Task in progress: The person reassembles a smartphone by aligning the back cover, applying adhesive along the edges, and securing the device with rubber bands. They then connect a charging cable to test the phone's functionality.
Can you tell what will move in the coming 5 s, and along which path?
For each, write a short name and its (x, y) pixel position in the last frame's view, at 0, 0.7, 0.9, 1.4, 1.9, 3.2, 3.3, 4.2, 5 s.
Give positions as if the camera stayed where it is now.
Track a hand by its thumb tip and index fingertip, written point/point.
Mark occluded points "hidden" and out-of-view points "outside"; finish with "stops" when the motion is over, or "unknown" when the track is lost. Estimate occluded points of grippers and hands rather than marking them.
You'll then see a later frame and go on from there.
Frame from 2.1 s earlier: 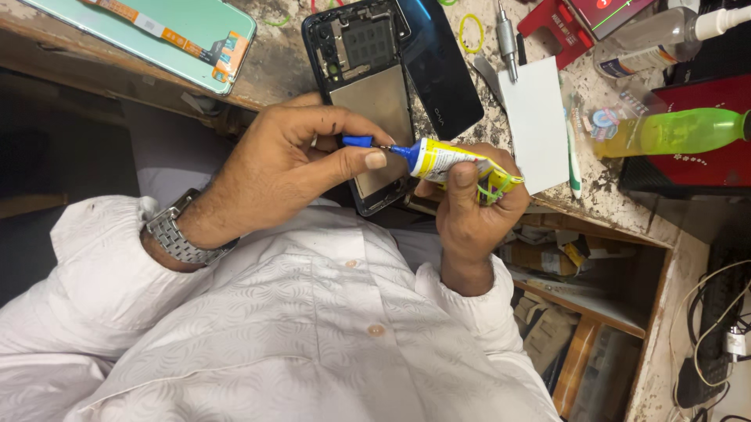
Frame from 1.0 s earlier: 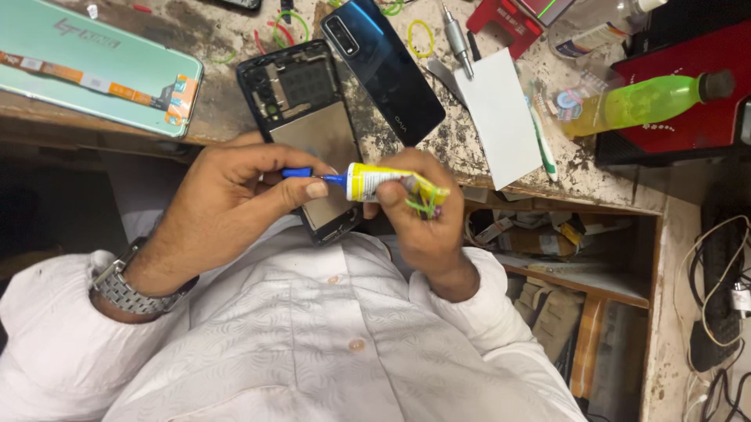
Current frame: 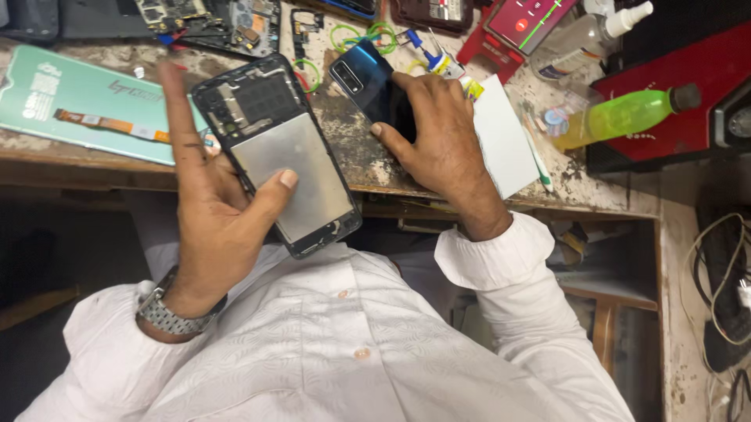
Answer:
black smartphone: (276, 156) (298, 138) (312, 131) (326, 136) (327, 138) (291, 141) (300, 126) (284, 150) (300, 166)
dark blue phone back cover: (375, 91) (437, 86) (387, 115) (317, 139) (317, 142) (300, 140) (311, 125) hidden hidden
green rubber band: hidden hidden hidden hidden hidden hidden hidden (362, 37) (416, 99)
left hand: (282, 174)/(158, 71) (305, 159)/(269, 96) (312, 157)/(281, 95) (292, 156)/(297, 109) (300, 153)/(305, 113) (278, 158)/(263, 103) (281, 144)/(247, 82) (286, 139)/(284, 108) (311, 158)/(301, 125)
right hand: (375, 131)/(398, 73) (421, 125)/(458, 56) (375, 176)/(408, 109) (315, 192)/(316, 135) (315, 194)/(315, 140) (369, 192)/(372, 176) (366, 204)/(379, 183) (368, 60)/(372, 53) (411, 109)/(420, 88)

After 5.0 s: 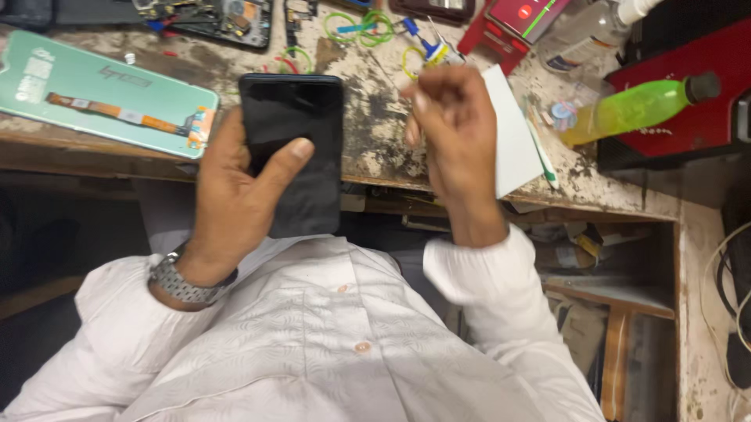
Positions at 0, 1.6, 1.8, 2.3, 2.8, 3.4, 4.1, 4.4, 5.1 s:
black smartphone: (293, 155) (319, 149) (324, 148) (238, 4) outside (372, 189) (253, 161) (232, 140) (253, 120)
green rubber band: (413, 89) (379, 103) (379, 100) (282, 47) outside (414, 189) (286, 165) (261, 138) (273, 111)
green rubber band: hidden hidden hidden hidden hidden hidden hidden (378, 22) (449, 54)
left hand: (303, 146)/(295, 113) (328, 140)/(320, 87) (336, 137)/(327, 82) outside outside (357, 208)/(354, 180) (277, 170)/(253, 119) (231, 134)/(215, 90) (237, 109)/(203, 65)
right hand: (408, 99)/(417, 77) (356, 149)/(421, 12) (352, 146)/(403, 2) (358, 159)/(361, 155) (538, 220)/(491, 220) (534, 264)/(407, 162) (440, 97)/(435, 84) (382, 42)/(385, 34) (452, 47)/(482, 10)

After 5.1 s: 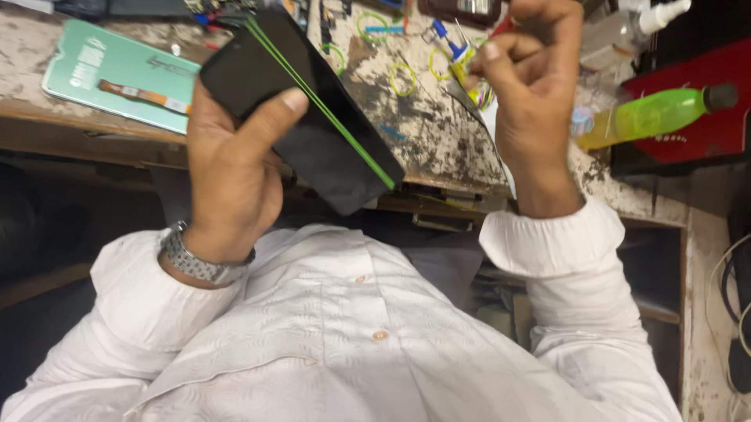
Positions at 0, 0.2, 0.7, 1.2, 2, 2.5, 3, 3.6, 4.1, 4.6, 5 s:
black smartphone: (303, 114) (307, 89) (416, 164) (403, 142) outside (442, 182) (396, 206) (320, 92) (315, 110) (329, 133) (368, 165)
green rubber band: (322, 105) (313, 82) (395, 156) (384, 122) (307, 0) (425, 178) (367, 212) (295, 107) (291, 110) (332, 121) (280, 88)
green rubber band: (483, 56) (486, 101) (476, 103) (463, 106) (433, 56) (487, 189) (429, 206) (335, 88) (328, 110) (341, 154) (313, 117)
yellow rubber band: (441, 64) (441, 64) (441, 64) (441, 64) (441, 64) (441, 64) (441, 64) (439, 63) (437, 61) (457, 118) (372, 164)
left hand: (290, 103)/(260, 61) (279, 85)/(252, 51) (381, 172)/(393, 126) (411, 138)/(410, 89) outside (414, 207)/(408, 167) (356, 215)/(368, 179) (315, 94)/(311, 58) (305, 94)/(305, 68) (313, 146)/(319, 116) (335, 184)/(332, 157)
right hand: (487, 50)/(518, 16) (496, 107)/(498, 82) (450, 124)/(449, 126) (446, 144)/(523, 30) (576, 239)/(530, 242) (526, 265)/(437, 158) (427, 278)/(447, 175) (401, 96)/(407, 91) (436, 74)/(443, 70) (458, 123)/(482, 100) (383, 193)/(411, 101)

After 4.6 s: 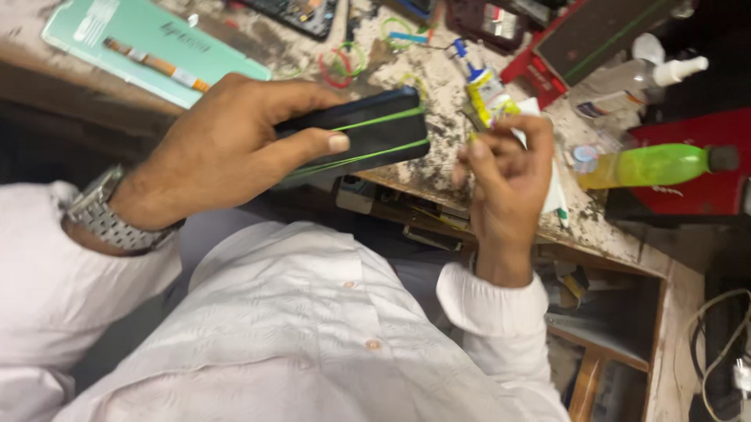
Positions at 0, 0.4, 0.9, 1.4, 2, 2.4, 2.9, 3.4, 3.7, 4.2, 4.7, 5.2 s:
black smartphone: (350, 136) (382, 173) (288, 45) (358, 161) (280, 160) (304, 117) (346, 115) (350, 145) (344, 139) (341, 137) (332, 144) (328, 158)
green rubber band: (354, 124) (309, 84) (241, 23) (365, 153) (277, 125) (273, 110) (317, 105) (324, 134) (318, 129) (316, 126) (310, 140) (305, 151)
green rubber band: (358, 158) (337, 117) (307, 59) (356, 178) (287, 185) (316, 124) (358, 123) (364, 154) (358, 149) (355, 148) (349, 154) (342, 171)
yellow rubber band: (474, 141) (388, 173) (373, 101) (402, 188) (299, 151) (309, 86) (349, 89) (358, 116) (353, 108) (351, 107) (343, 114) (347, 129)
green rubber band: hidden hidden hidden hidden hidden (409, 38) (422, 107) (414, 119) (410, 127) (402, 138) (392, 125) hidden
left hand: (333, 146)/(342, 117) (347, 186)/(347, 159) (244, 24)/(263, 15) (306, 151)/(316, 132) (275, 139)/(295, 104) (284, 115)/(284, 64) (330, 121)/(323, 32) (343, 149)/(338, 44) (334, 138)/(332, 44) (320, 123)/(327, 64) (294, 98)/(326, 82) (313, 89)/(331, 44)
right hand: (474, 145)/(501, 126) (394, 203)/(437, 118) (507, 195)/(496, 191) (386, 279)/(409, 165) (424, 102)/(418, 96) (400, 35)/(410, 27) (431, 117)/(450, 70) (420, 104)/(427, 71) (404, 131)/(425, 75) (390, 149)/(424, 75) (381, 140)/(404, 82) (390, 145)/(396, 100)

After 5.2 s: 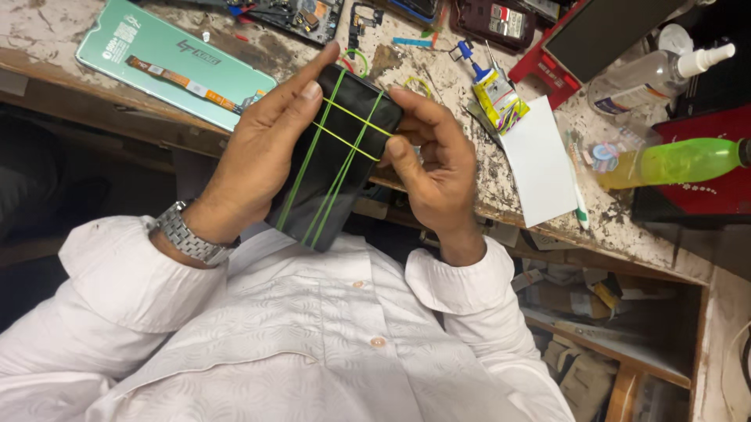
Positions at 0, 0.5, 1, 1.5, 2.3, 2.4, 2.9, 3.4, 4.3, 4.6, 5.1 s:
black smartphone: (333, 157) (320, 181) (320, 175) (325, 171) (371, 141) (373, 139) (355, 96) (420, 169) (291, 112) (286, 107) (215, 46)
green rubber band: (311, 150) (299, 174) (300, 168) (309, 164) (354, 141) (354, 140) (335, 122) (334, 117) (330, 106) (345, 108) (192, 124)
green rubber band: (346, 169) (338, 190) (337, 184) (344, 181) (389, 142) (389, 140) (370, 99) hidden hidden hidden hidden
yellow rubber band: (352, 129) (345, 138) (342, 134) (352, 127) (372, 90) (373, 90) (328, 61) hidden hidden hidden hidden
left hand: (315, 91)/(335, 49) (311, 89)/(332, 81) (310, 82)/(331, 80) (322, 79)/(342, 77) (325, 109)/(330, 41) (326, 107)/(333, 39) (306, 109)/(268, 43) (382, 172)/(400, 144) (290, 116)/(292, 96) (298, 118)/(306, 95) (175, 80)/(185, 65)
right hand: (393, 143)/(398, 99) (393, 142)/(391, 114) (377, 162)/(387, 111) (386, 144)/(390, 103) (407, 118)/(420, 99) (408, 118)/(419, 103) (405, 161)/(409, 144) (413, 172)/(433, 157) (427, 120)/(430, 108) (426, 126)/(429, 116) (523, 126)/(524, 122)

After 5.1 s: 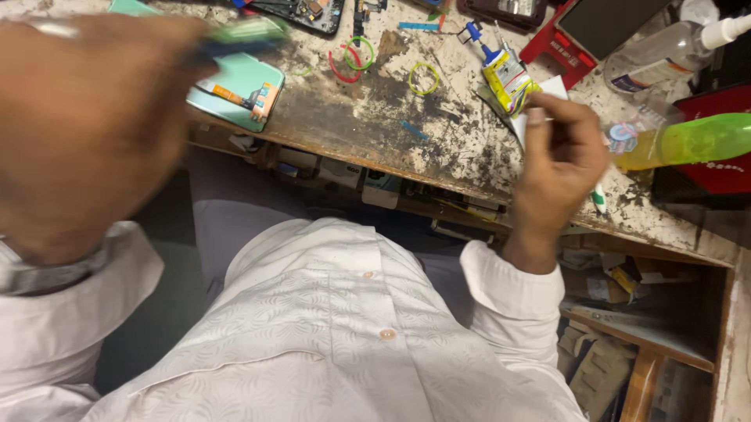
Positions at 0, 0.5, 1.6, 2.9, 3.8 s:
black smartphone: (217, 41) (75, 107) (216, 91) (216, 132) (353, 118)
green rubber band: (203, 121) (54, 144) (187, 87) (190, 143) (374, 97)
green rubber band: hidden (87, 110) (232, 93) (217, 127) (356, 130)
yellow rubber band: hidden hidden (231, 150) (220, 204) (306, 129)
green rubber band: hidden (643, 81) outside hidden hidden
left hand: (181, 78)/(189, 62) (23, 43)/(19, 22) (152, 37)/(180, 31) (206, 104)/(227, 90) (392, 105)/(389, 78)
right hand: (535, 108)/(536, 104) (673, 109)/(680, 47) outside (506, 110)/(513, 95) (442, 37)/(462, 11)

